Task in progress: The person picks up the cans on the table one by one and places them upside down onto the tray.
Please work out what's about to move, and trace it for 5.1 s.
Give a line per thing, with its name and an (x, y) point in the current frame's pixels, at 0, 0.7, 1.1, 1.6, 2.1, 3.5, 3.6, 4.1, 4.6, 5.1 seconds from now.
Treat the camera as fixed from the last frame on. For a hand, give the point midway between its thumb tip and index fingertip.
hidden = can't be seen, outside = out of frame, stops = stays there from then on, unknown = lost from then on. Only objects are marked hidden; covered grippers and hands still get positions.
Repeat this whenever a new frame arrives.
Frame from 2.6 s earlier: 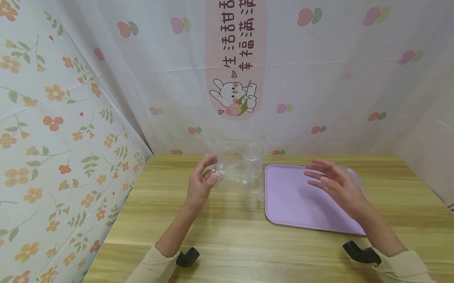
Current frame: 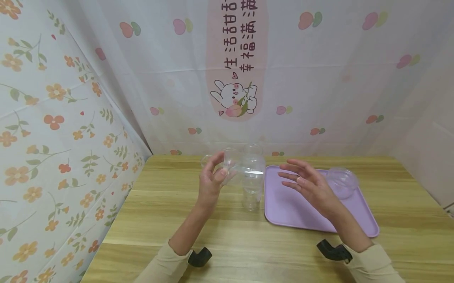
wide clear plastic can: (245, 164) (251, 169) (255, 169) (261, 170) (269, 171) (273, 171) (274, 171) (279, 172) (288, 173) (296, 170)
left hand: (229, 161) (234, 160) (239, 161) (244, 162) (251, 164) (255, 166) (255, 166) (257, 174) (259, 178) (261, 182)
right hand: (294, 171) (288, 173) (284, 174) (285, 173) (281, 170) (287, 172) (288, 172) (292, 170) (302, 170) (312, 170)

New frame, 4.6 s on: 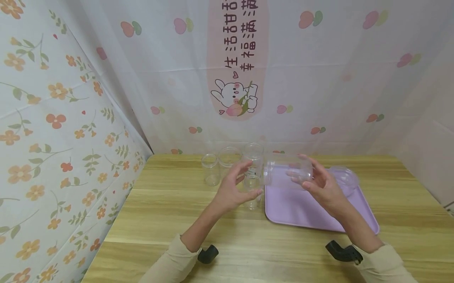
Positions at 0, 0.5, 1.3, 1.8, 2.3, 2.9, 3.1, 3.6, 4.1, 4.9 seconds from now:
wide clear plastic can: (288, 171) (297, 169) (300, 169) (302, 167) (305, 166) (310, 167) (312, 169) (322, 177) (336, 188) (354, 200)
right hand: (303, 169) (312, 169) (316, 169) (318, 168) (321, 165) (328, 165) (330, 167) (340, 174) (352, 183) (371, 192)

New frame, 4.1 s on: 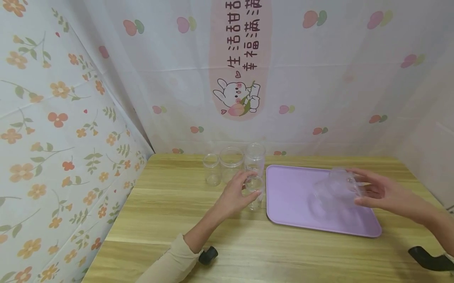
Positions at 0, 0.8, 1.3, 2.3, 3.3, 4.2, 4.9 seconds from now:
wide clear plastic can: (338, 189) (357, 201) (364, 207) stops
slim clear plastic can: (254, 193) (254, 193) (254, 193) (254, 193) (252, 193) (245, 193) (243, 188)
left hand: (261, 184) (261, 184) (261, 184) (263, 184) (259, 184) (243, 184) (236, 178)
right hand: (355, 184) (374, 193) (368, 200) (362, 199) (368, 194) (370, 186) (358, 183)

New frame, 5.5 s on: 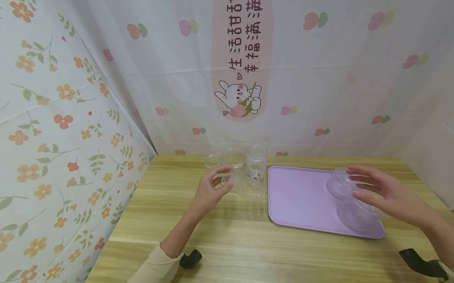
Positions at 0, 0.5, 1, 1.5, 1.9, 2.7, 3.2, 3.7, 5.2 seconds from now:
slim clear plastic can: (244, 184) (246, 183) (247, 183) (249, 184) (253, 184) (258, 183) (263, 184) (268, 185) (279, 184)
left hand: (235, 177) (237, 175) (238, 175) (239, 175) (242, 175) (248, 174) (253, 175) (257, 175) (266, 175)
right hand: (354, 182) (350, 182) (342, 182) (336, 182) (331, 182) (320, 182) (314, 182) (309, 181) (298, 187)

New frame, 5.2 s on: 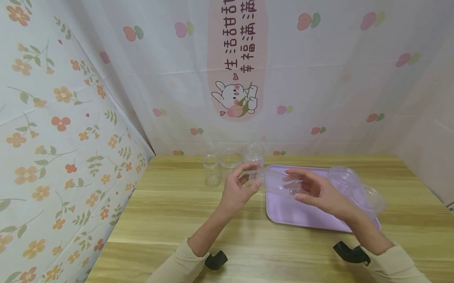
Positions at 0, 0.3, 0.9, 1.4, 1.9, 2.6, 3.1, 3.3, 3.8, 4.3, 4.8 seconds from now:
slim clear plastic can: (275, 182) (276, 182) (276, 184) (277, 184) (288, 181) (302, 177) (308, 178) (310, 178) (313, 176) (315, 175) (315, 174)
left hand: (262, 174) (263, 174) (264, 175) (262, 178) (256, 177) (251, 184) (248, 191) (245, 192) (241, 193) (236, 189) (225, 180)
right hand: (295, 185) (292, 187) (292, 189) (294, 188) (306, 180) (322, 174) (325, 171) (324, 171) (320, 170) stops

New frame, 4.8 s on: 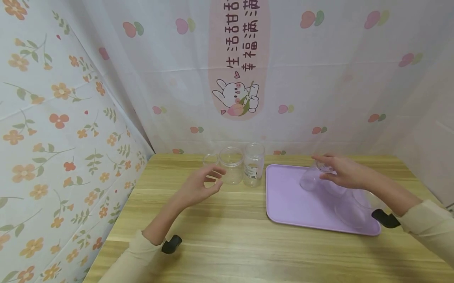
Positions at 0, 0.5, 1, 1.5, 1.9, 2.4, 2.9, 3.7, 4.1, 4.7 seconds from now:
left hand: (226, 180) (217, 173) (215, 161) (216, 158) (216, 158) (219, 159) stops
right hand: (318, 168) (317, 167) (318, 165) (318, 165) (319, 166) (320, 166) (321, 165) (327, 163) (333, 160) (337, 162)

